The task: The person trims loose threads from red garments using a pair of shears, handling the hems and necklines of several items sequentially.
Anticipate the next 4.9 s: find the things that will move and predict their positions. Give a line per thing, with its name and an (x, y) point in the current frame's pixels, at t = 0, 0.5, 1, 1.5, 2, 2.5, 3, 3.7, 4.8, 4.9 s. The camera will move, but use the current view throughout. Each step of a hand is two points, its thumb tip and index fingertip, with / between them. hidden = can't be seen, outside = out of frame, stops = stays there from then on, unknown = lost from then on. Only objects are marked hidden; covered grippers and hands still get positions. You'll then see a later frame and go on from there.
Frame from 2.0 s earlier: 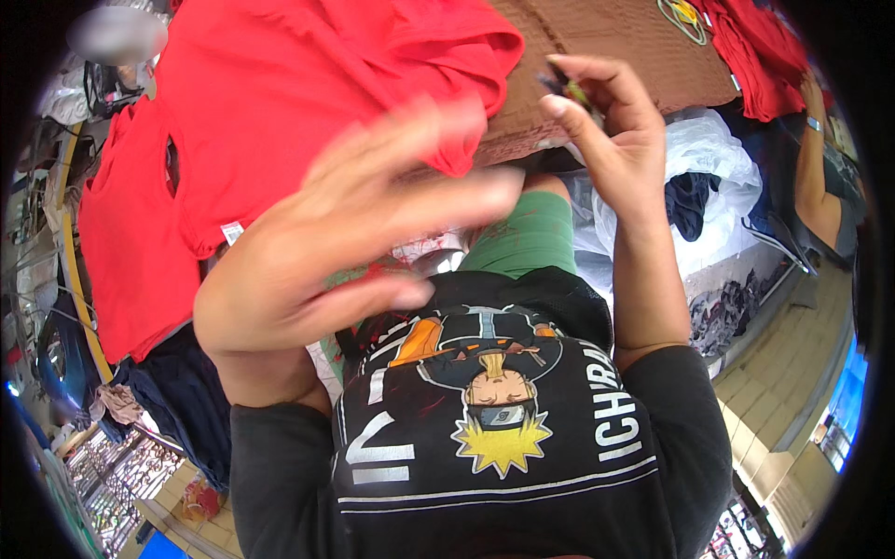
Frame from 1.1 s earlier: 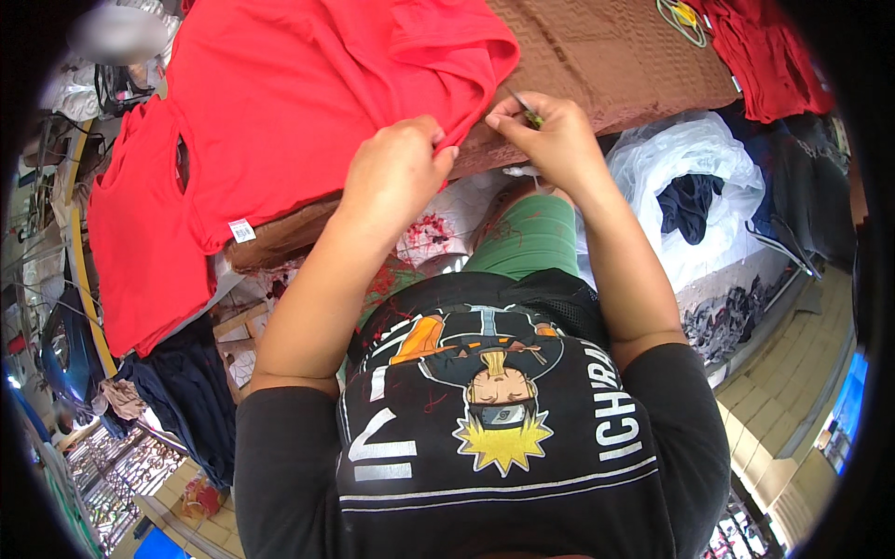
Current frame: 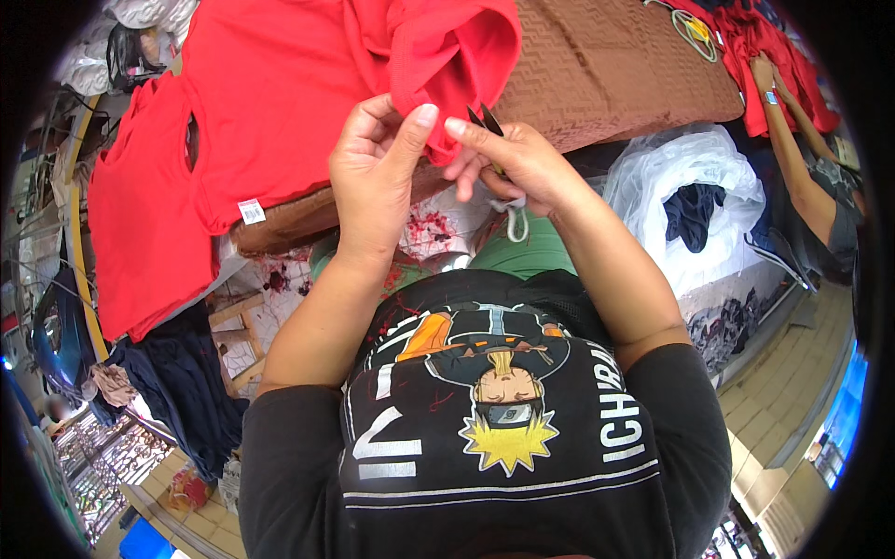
red sleeveless shirt: (336, 84) (331, 84) (331, 78) (329, 81) (327, 82) (332, 81) (333, 82) (338, 80) (315, 10) (313, 4)
thread snips with yellow-green handle: (492, 137) (553, 115) (535, 123) (553, 144) (511, 120) (513, 120) (495, 123) (601, 70) (590, 61) (637, 48)
left hand: (422, 112)/(412, 96) (389, 101)/(407, 95) (407, 101)/(419, 91) (419, 105)/(412, 89) (428, 109)/(420, 94) (433, 110)/(425, 94) (433, 111)/(424, 95) (393, 214)/(407, 161) (512, 23)/outside (536, 31)/outside
right hand: (455, 121)/(458, 168) (504, 111)/(506, 119) (472, 122)/(482, 112) (499, 141)/(505, 124) (505, 133)/(504, 104) (508, 131)/(505, 108) (504, 137)/(498, 111) (573, 86)/(590, 63) (543, 28)/(533, 37) (590, 6)/(579, 15)

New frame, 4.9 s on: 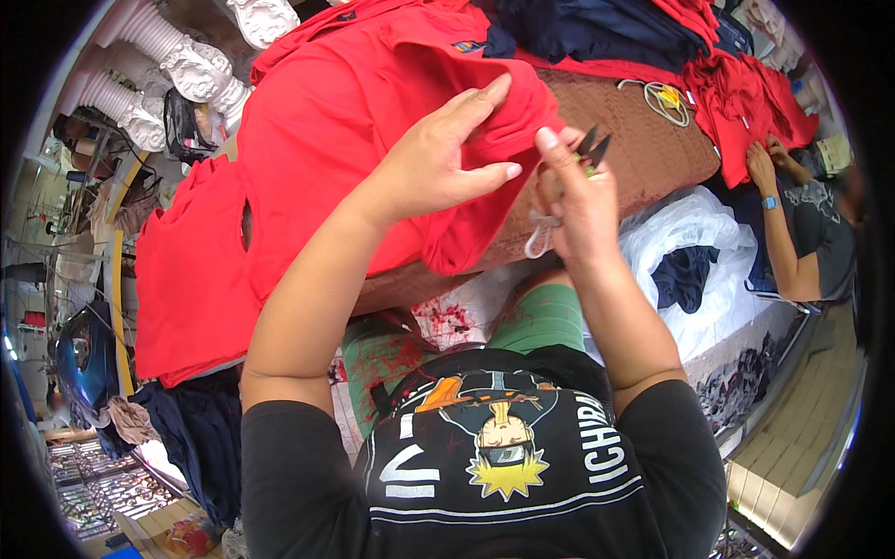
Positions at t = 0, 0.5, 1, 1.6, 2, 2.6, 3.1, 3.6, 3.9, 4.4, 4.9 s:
red sleeveless shirt: (364, 147) (425, 125) (448, 173) (464, 119) (344, 106) (464, 174) (465, 175) (461, 173) (461, 174) (457, 180) (511, 175)
thread snips with yellow-green handle: (587, 157) (819, 134) (832, 165) hidden hidden hidden (509, 210) (516, 192) (515, 193) (495, 212) (483, 189)
left hand: (512, 161)/(506, 89) (391, 95)/(376, 77) (394, 161)/(364, 148) (168, 45)/(177, 15) (130, 57)/(154, 16) (397, 224)/(400, 211) (462, 232)/(452, 201) (455, 207)/(455, 205) (450, 209)/(450, 195) (451, 207)/(445, 202) (429, 205)/(434, 201)

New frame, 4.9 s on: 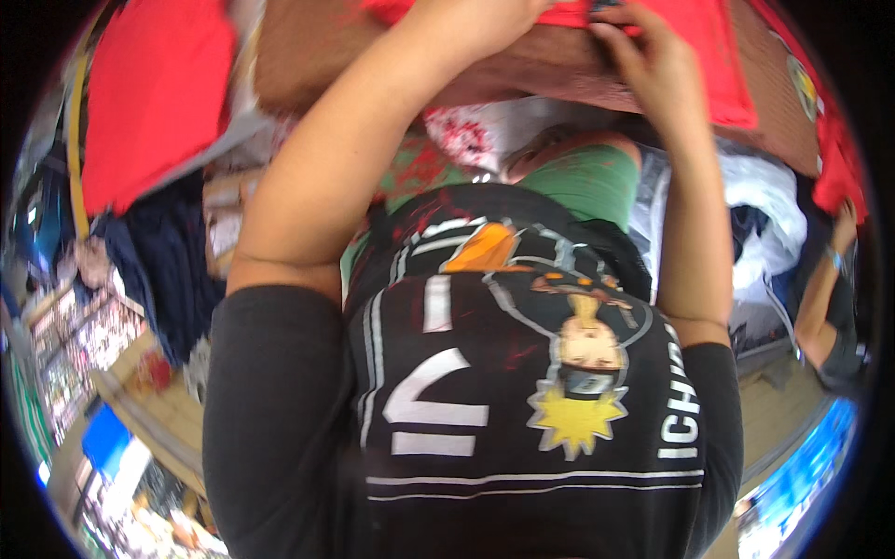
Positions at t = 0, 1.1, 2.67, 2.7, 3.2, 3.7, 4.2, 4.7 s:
red sleeveless shirt: (678, 21) outside stops
thread snips with yellow-green handle: (615, 11) (447, 169) (492, 218) (487, 215) (469, 217) (471, 207) (475, 221) (453, 254)
left hand: outside (364, 236)/(346, 239) (423, 259)/(427, 223) (426, 261)/(427, 226) (419, 259)/(434, 238) (431, 212)/(435, 223) (423, 200)/(430, 215) (385, 261)/(410, 263)
right hand: (601, 27)/(606, 12) (432, 185)/(418, 174) (479, 254)/(472, 238) (477, 251)/(469, 234) (470, 240)/(467, 223) (478, 209)/(463, 194) (467, 239)/(467, 219) (458, 254)/(436, 249)

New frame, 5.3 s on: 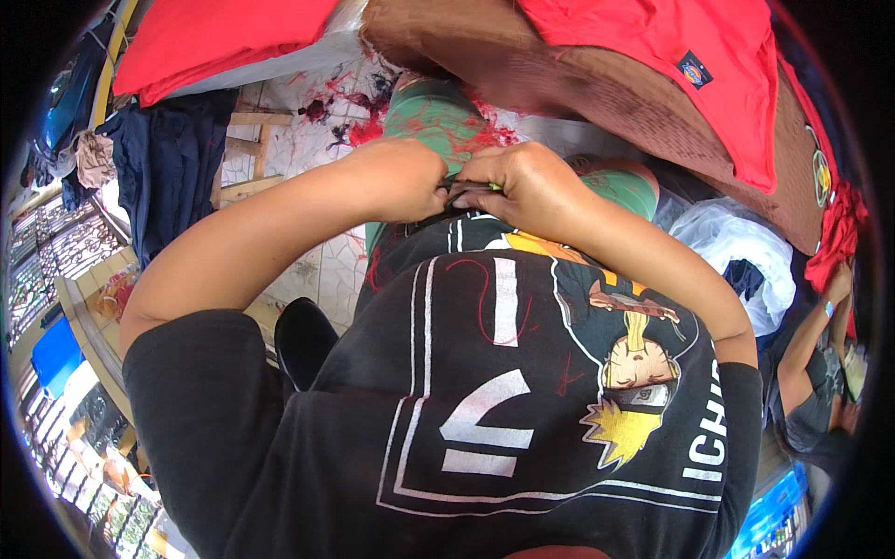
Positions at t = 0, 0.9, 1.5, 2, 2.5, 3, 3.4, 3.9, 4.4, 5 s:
thread snips with yellow-green handle: (481, 186) (465, 185) (474, 203) (458, 195) (459, 203) (473, 189) (475, 196) (486, 228) (476, 208) (478, 209)
left hand: (440, 203)/(420, 192) (431, 219)/(437, 213) (425, 209)/(425, 209) (426, 214)/(430, 215) (423, 202)/(431, 202) (418, 191)/(425, 194) (436, 191)/(433, 201) (428, 189)/(422, 204) (418, 193)/(393, 193) (419, 218)/(430, 212)
right hand: (466, 210)/(460, 193) (458, 211)/(463, 194) (476, 212)/(475, 200) (456, 206)/(451, 192) (465, 212)/(441, 192) (461, 220)/(461, 201) (473, 219)/(476, 201) (494, 221)/(482, 213) (470, 221)/(460, 208) (473, 220)/(470, 208)

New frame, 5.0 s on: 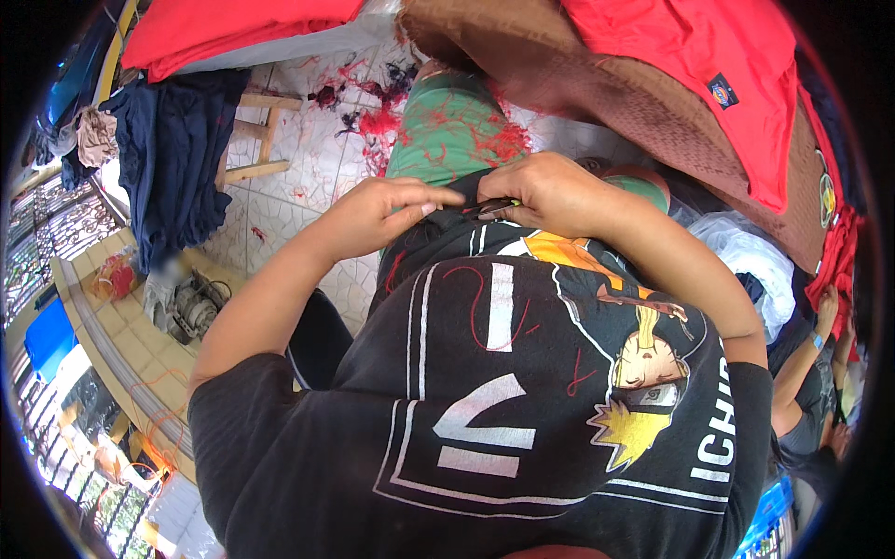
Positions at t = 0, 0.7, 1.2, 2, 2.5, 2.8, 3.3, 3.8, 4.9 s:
red sleeveless shirt: (702, 42) (702, 42) (702, 42) (702, 42) (702, 42) (710, 26) (724, 53) (722, 72) (722, 72)
thread snips with yellow-green handle: (496, 208) (575, 159) (637, 123) (768, 194) (810, 231) (794, 205) (760, 161) (717, 118) (571, 255)
left hand: (435, 213)/(445, 208) (409, 223)/(410, 211) (415, 187)/(414, 168) (491, 239)/(502, 214) outside (779, 184)/(780, 150) (619, 19)/(609, 10) (634, 94)/(636, 88) (438, 203)/(433, 199)
right hand: (490, 219)/(488, 207) (491, 226)/(478, 219) (608, 138)/(596, 112) (738, 406)/(717, 358) (792, 219)/(788, 208) (775, 161)/(784, 173) (798, 160)/(806, 161) (703, 106)/(696, 93) (557, 269)/(517, 268)

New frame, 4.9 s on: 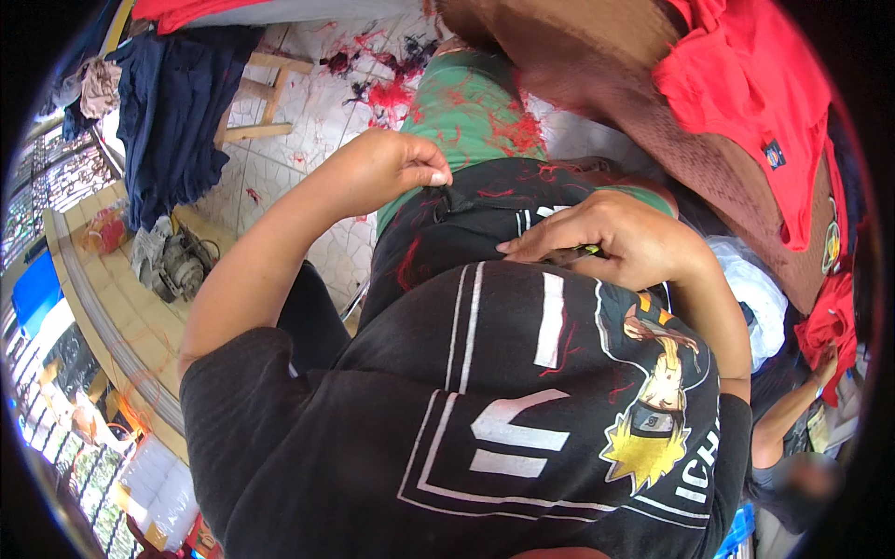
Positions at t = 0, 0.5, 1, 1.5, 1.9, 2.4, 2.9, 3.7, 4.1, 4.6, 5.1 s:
red sleeveless shirt: (748, 91) (748, 91) (743, 102) (751, 108) (746, 109) (751, 111) (746, 113) (752, 107) (757, 115) stops
thread snips with yellow-green handle: (576, 253) (813, 205) (721, 134) (725, 138) (705, 136) (735, 141) (688, 146) (729, 145) (743, 151) (738, 155) (746, 170)
left hand: (442, 182)/(437, 177) (638, 40)/(640, 30) (652, 78)/(653, 75) (666, 108)/(683, 102) (674, 104)/(679, 97) (673, 138)/(662, 133) (678, 150)/(698, 130) (705, 117)/(701, 102) (704, 104)/(697, 99) (707, 116)/(705, 107) (669, 133)/(681, 96)
right hand: (560, 266)/(519, 259) (805, 212)/(804, 173) (704, 123)/(702, 103) (717, 128)/(723, 112) (700, 138)/(703, 122) (727, 142)/(732, 132) (668, 137)/(661, 127) (714, 129)/(718, 119) (738, 154)/(749, 142) (736, 164)/(746, 166) (731, 178)/(749, 150)

